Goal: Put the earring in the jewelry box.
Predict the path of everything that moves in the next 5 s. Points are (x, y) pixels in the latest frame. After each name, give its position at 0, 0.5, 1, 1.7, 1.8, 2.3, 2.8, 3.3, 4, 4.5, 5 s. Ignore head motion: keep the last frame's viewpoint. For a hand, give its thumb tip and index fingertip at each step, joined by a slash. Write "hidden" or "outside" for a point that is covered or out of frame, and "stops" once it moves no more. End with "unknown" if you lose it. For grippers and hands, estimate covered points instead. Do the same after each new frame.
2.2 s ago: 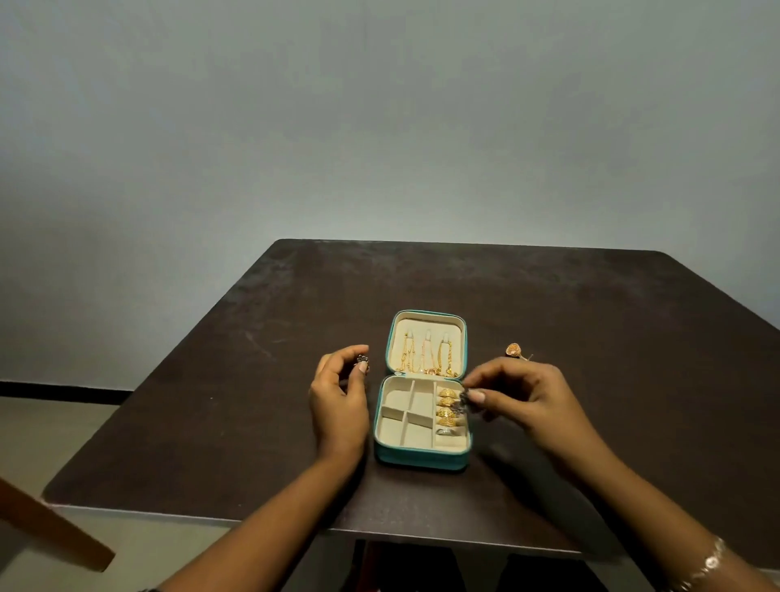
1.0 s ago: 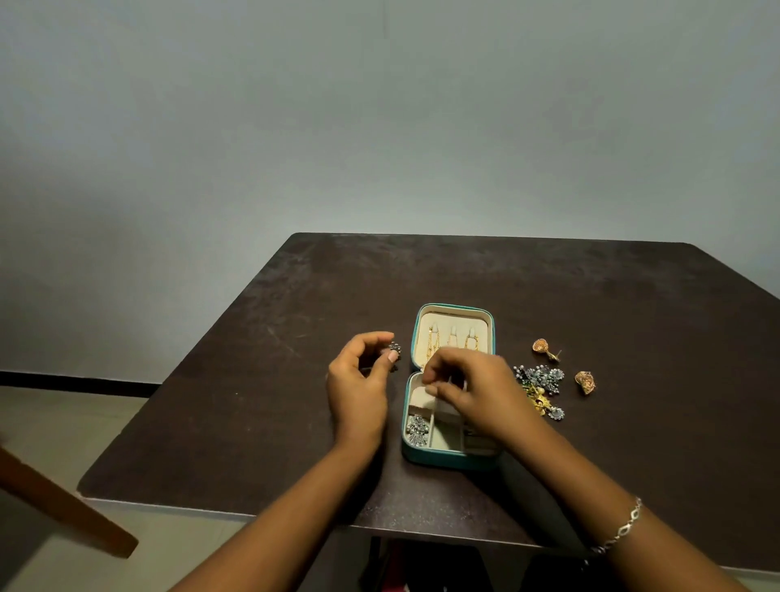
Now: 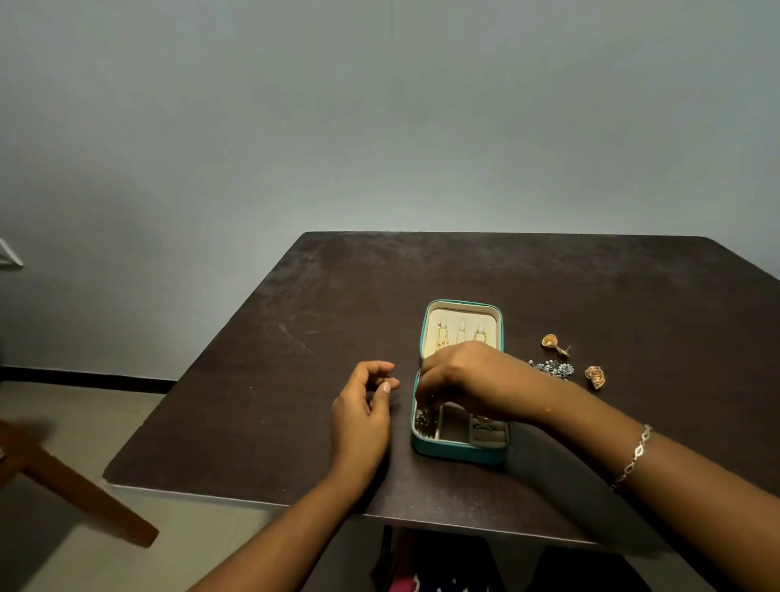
silver dangling earring: hidden hidden hidden (526, 387) (526, 387) (526, 387) (532, 376) (539, 364) (585, 397) (555, 361) (487, 355)
left hand: (384, 382)/(396, 370) (382, 387)/(398, 373) (380, 387)/(398, 374) (392, 382)/(405, 374) (398, 380)/(408, 375) (514, 362)/(517, 354) (538, 360)/(554, 355) (552, 360)/(568, 358) (589, 384)/(601, 369) (559, 350)/(571, 340) (493, 324)/(501, 320)
right hand: (430, 400)/(421, 408) (443, 421)/(425, 429) (434, 429)/(422, 432) (590, 418)/(580, 421) (604, 397)/(595, 398) (592, 394)/(577, 355) (595, 390)/(582, 373) (566, 415)/(561, 403) (614, 374)/(599, 383) (628, 361)/(619, 370) (583, 377)/(571, 364)

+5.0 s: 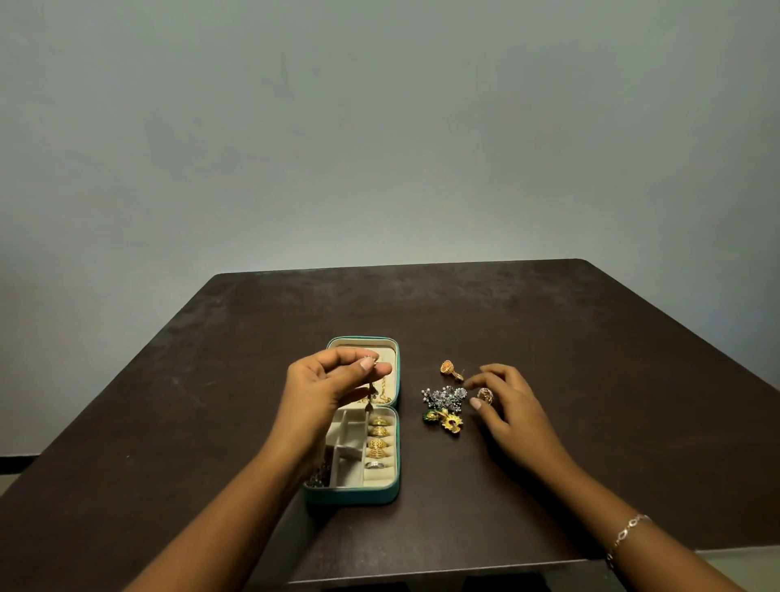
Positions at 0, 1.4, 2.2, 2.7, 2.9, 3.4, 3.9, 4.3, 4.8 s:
silver dangling earring: (369, 391) (362, 388) (354, 380) stops
silver dangling earring: (434, 398) (434, 398) (434, 398) (434, 398) (434, 398) (434, 398) (434, 398) (434, 398) (446, 376)
long silver jhumka earring: (453, 395) (493, 379) (489, 426) stops
long silver jhumka earring: hidden (452, 396) (452, 396) (439, 394) (433, 393) (449, 384) (458, 404) stops
left hand: (372, 359)/(381, 355) (361, 357)/(369, 352) (352, 346)/(358, 343) stops
right hand: (473, 399)/(462, 387) (501, 357)/(496, 352) (460, 377)/(454, 380) (433, 387)/(420, 386) (436, 380)/(434, 381) (457, 367)/(448, 366) (461, 379)/(454, 382) (463, 392)/(454, 389) (447, 353)/(446, 358)

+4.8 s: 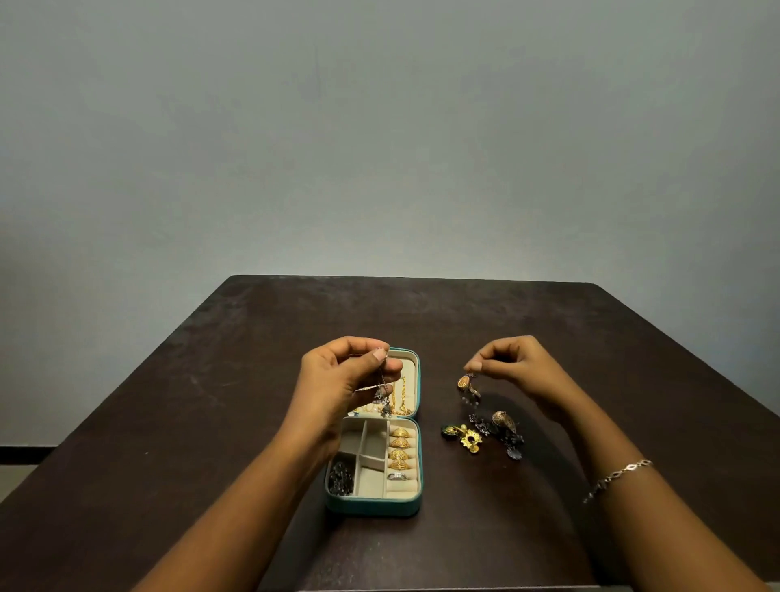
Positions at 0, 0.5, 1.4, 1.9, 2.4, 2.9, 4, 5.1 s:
silver dangling earring: (383, 389) (400, 385) (369, 383) (331, 383) (341, 384) (336, 407) (345, 467) hidden
silver dangling earring: (470, 391) (434, 387) (400, 385) (357, 432) (347, 450) (343, 467) hidden hidden
left hand: (385, 351)/(392, 346) (416, 373)/(419, 360) (387, 353)/(390, 352) (349, 340)/(348, 342) (345, 341)/(345, 345) (346, 371)/(345, 375) (364, 453)/(366, 450) (436, 425)/(437, 417)
right hand: (471, 368)/(470, 373) (432, 359)/(429, 362) (406, 365)/(401, 360) (367, 404)/(359, 399) (353, 425)/(343, 421) (346, 444)/(337, 447) (462, 420)/(450, 422) (517, 427)/(511, 424)

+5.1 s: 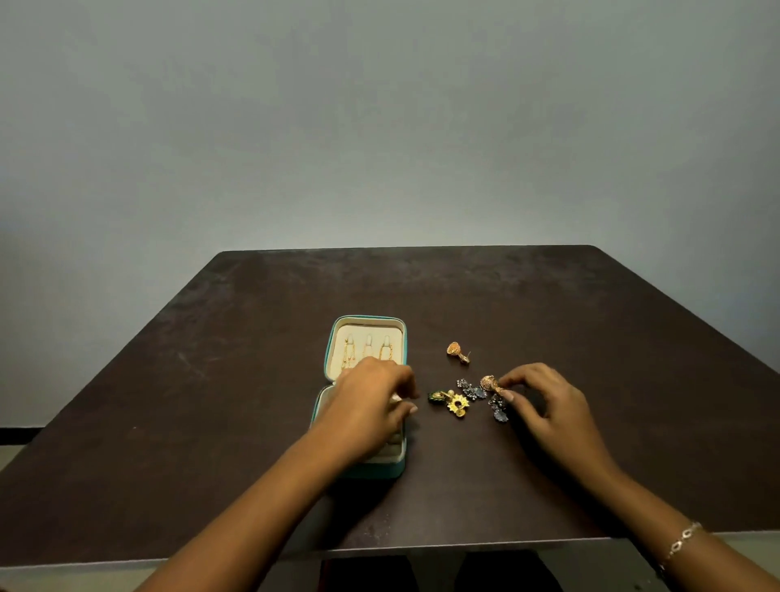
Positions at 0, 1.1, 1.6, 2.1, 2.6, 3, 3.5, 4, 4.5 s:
gold and green flower earring: (439, 397) hidden (472, 393) (448, 401) (440, 402) (439, 393) (422, 391) (409, 371) (325, 344)
gold and green flower earring: (457, 404) hidden (490, 396) (495, 394) (494, 397) (494, 396) (494, 397) (492, 401) (400, 381)
left hand: (418, 391)/(419, 383) (451, 387)/(450, 384) (470, 392)/(481, 379) (442, 390)/(462, 379) (433, 391)/(440, 391) (435, 389)/(433, 390) (426, 365)/(421, 360) (405, 361)/(419, 349) (338, 326)/(344, 325)
right hand: (503, 391)/(497, 388) (491, 397)/(482, 391) (498, 388)/(485, 385) (501, 385)/(492, 380) (498, 385)/(490, 382) (498, 386)/(489, 381) (499, 387)/(489, 383) (499, 391)/(488, 387) (406, 370)/(396, 365)

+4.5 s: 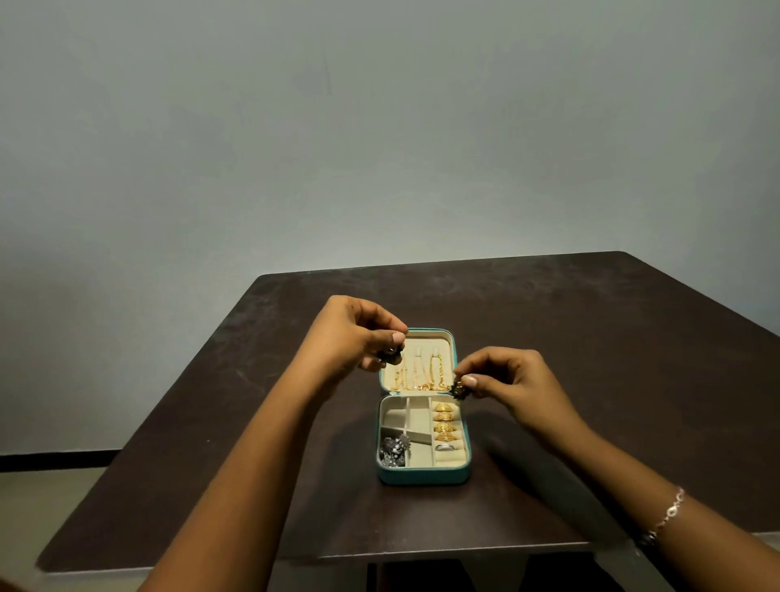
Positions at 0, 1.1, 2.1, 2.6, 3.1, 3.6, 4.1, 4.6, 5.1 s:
gold and green flower earring: (391, 354) (378, 366) (388, 401) (393, 416) stops
gold and green flower earring: (459, 388) (392, 418) stops
long silver jhumka earring: (554, 414) (554, 414) (554, 414) (554, 414) (554, 414) (554, 414) (556, 409) (572, 418) (569, 415)
left hand: (399, 337)/(405, 336) (380, 360)/(388, 355) (401, 398)/(390, 394) (378, 400)/(376, 397) (453, 371)/(453, 372) (536, 415)/(548, 396) (519, 390)/(536, 379) (572, 397)/(574, 398) (551, 381)/(551, 380)
right hand: (463, 378)/(454, 373) (394, 379)/(390, 375) (469, 385)/(459, 390) (467, 390)/(459, 394) (554, 371)/(544, 376) (562, 411)/(554, 403) (563, 398)/(565, 405) (576, 396)/(563, 385) (574, 392)/(567, 388)

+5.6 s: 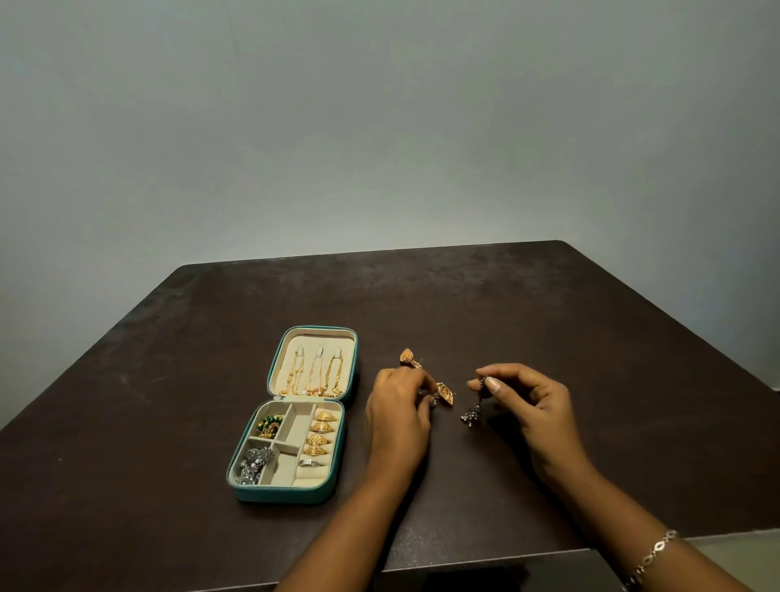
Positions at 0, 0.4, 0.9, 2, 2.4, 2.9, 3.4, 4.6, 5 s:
long silver jhumka earring: (473, 409) (474, 410) (475, 411) (456, 397) (416, 401) (289, 416) (273, 453) (278, 469) (278, 475)
long silver jhumka earring: hidden hidden hidden (378, 387) (328, 382) (261, 403) (257, 420) (276, 464) (277, 475)
left hand: (427, 393)/(434, 384) (433, 389)/(435, 378) (421, 378)/(423, 375) (372, 353)/(382, 344) (327, 353)/(335, 349) (256, 364)/(267, 360) (258, 385)/(264, 386) (273, 439)/(267, 440) (273, 445)/(262, 441)
right hand: (488, 381)/(478, 373) (487, 382)/(477, 373) (485, 382)/(476, 376) (476, 349)/(457, 357) (431, 359)/(419, 358) (305, 374)/(297, 371) (283, 410)/(269, 412) (298, 446)/(269, 445) (303, 448)/(270, 457)

